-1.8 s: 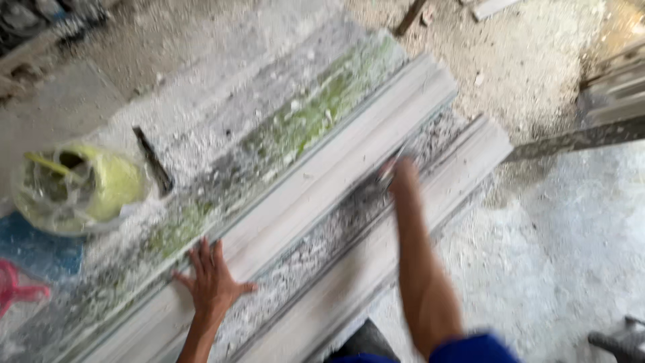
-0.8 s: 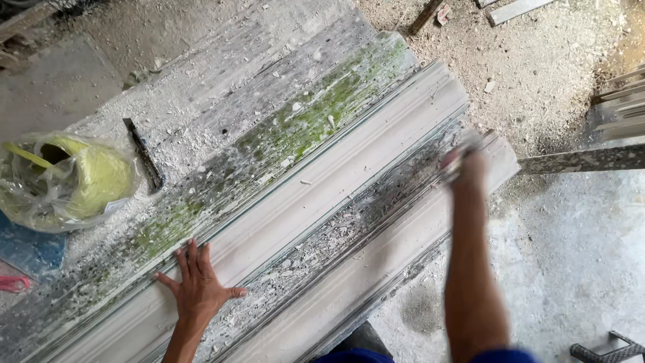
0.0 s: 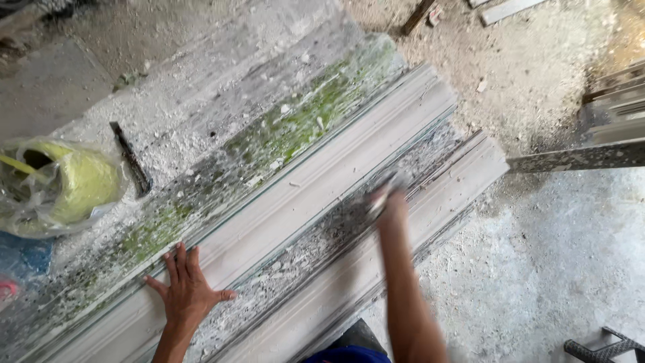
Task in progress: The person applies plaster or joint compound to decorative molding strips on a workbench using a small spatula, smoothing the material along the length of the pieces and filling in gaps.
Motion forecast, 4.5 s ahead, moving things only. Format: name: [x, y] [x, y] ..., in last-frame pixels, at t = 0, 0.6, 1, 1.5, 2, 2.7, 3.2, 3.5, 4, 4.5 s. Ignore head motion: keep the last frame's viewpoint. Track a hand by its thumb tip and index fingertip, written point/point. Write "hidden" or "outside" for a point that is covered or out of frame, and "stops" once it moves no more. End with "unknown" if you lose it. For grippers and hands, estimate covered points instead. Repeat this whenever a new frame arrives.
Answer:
small metal spatula with dark handle: [388, 194] [395, 209] [307, 295] [290, 306] [325, 245] [196, 338] outside outside outside outside
left hand: [237, 306]/[193, 257] [235, 304]/[197, 257] [238, 305]/[200, 255] [241, 305]/[201, 256] [238, 307]/[200, 255] outside outside outside outside outside
right hand: [398, 199]/[381, 197] [401, 224]/[399, 214] [335, 303]/[328, 301] [314, 306]/[310, 309] [348, 253]/[336, 253] [242, 335]/[213, 336] outside outside outside outside

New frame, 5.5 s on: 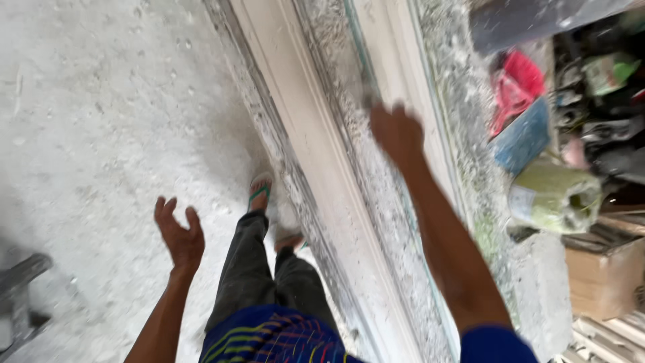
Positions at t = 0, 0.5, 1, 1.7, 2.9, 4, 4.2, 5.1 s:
small metal spatula with dark handle: [371, 101] [388, 165] [381, 151] [372, 83] [362, 114] outside outside [441, 225]
left hand: [192, 215]/[175, 206] [186, 214]/[171, 206] [195, 216]/[181, 207] [159, 185]/[137, 172] [98, 121]/[84, 116] [95, 86]/[79, 81] [76, 85]/[59, 81] [174, 113]/[155, 102]
right hand: [370, 127]/[382, 120] [388, 162]/[386, 169] [381, 165]/[385, 161] [372, 98]/[375, 109] [363, 137]/[365, 112] outside outside [432, 239]/[433, 239]

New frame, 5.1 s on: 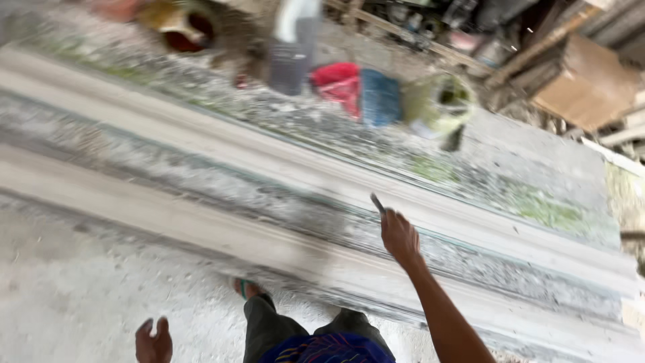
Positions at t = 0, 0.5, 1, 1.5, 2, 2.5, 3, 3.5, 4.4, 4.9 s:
small metal spatula with dark handle: [381, 208] [437, 186] [472, 203] outside outside [643, 271] [616, 251] [465, 190] [434, 187] [266, 118]
right hand: [384, 223]/[387, 220] [435, 202]/[431, 198] [485, 215]/[482, 214] outside/[640, 262] outside outside/[635, 272] [624, 262]/[607, 251] [471, 195]/[461, 198] [436, 192]/[434, 191] [276, 134]/[286, 136]

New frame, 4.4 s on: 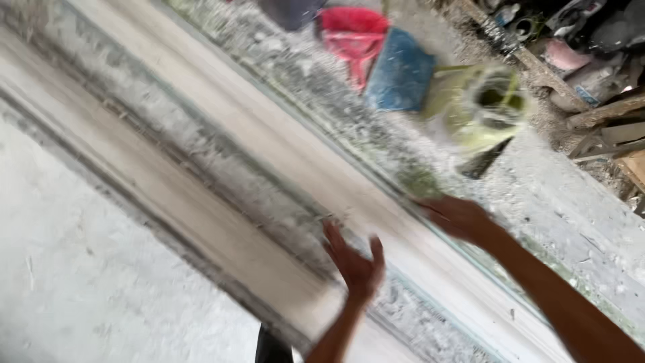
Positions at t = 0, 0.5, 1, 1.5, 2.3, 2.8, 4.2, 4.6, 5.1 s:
small metal spatula with dark handle: [423, 202] [233, 35] [301, 99] outside outside outside outside outside outside
left hand: [372, 232]/[329, 221] [245, 108]/[195, 99] [248, 112]/[208, 107] [98, 13]/[89, 10] outside outside outside outside outside
right hand: [421, 209]/[424, 207] [237, 59]/[256, 70] [290, 99]/[305, 108] outside outside outside outside outside outside

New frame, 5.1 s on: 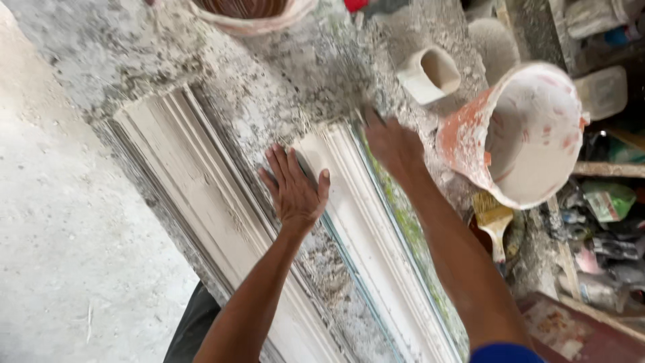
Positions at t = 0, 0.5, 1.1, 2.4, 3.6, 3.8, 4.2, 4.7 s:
small metal spatula with dark handle: [371, 114] [376, 124] [392, 91] [383, 347] [329, 252] [339, 273] [367, 327] [312, 236]
left hand: [327, 174]/[289, 152] [327, 175]/[290, 155] [325, 173]/[290, 152] outside [79, 286]/[76, 269] [90, 289]/[86, 268] [27, 355]/[13, 345] [27, 336]/[25, 318]
right hand: [368, 142]/[371, 126] [371, 145]/[376, 133] [386, 111]/[393, 106] outside/[385, 355] [315, 271]/[327, 251] [334, 297]/[341, 276] [367, 356]/[370, 326] [319, 263]/[317, 235]

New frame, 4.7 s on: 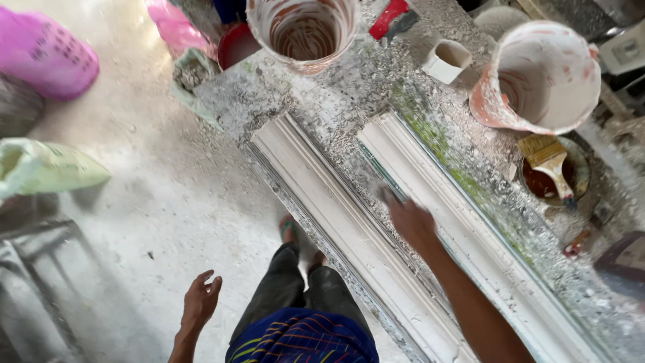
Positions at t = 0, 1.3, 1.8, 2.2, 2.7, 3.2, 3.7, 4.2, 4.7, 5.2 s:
small metal spatula with dark handle: [388, 197] [354, 166] [363, 198] [276, 170] [280, 164] [266, 144] [269, 170] [203, 87] [213, 85] [242, 72]
left hand: [220, 283]/[214, 278] [212, 283]/[208, 280] [198, 321]/[191, 325] [166, 215]/[163, 217] [133, 210]/[134, 217] [156, 211]/[157, 215] [154, 240]/[156, 245] [158, 223]/[160, 229] [137, 170]/[142, 177] [145, 188]/[151, 197]
right hand: [397, 216]/[391, 195] [362, 184]/[354, 168] [361, 210]/[364, 199] [272, 180]/[280, 176] [279, 173]/[291, 183] [266, 160]/[278, 164] [269, 173]/[272, 188] [198, 96]/[213, 90] [211, 84]/[227, 95] [236, 71]/[255, 78]

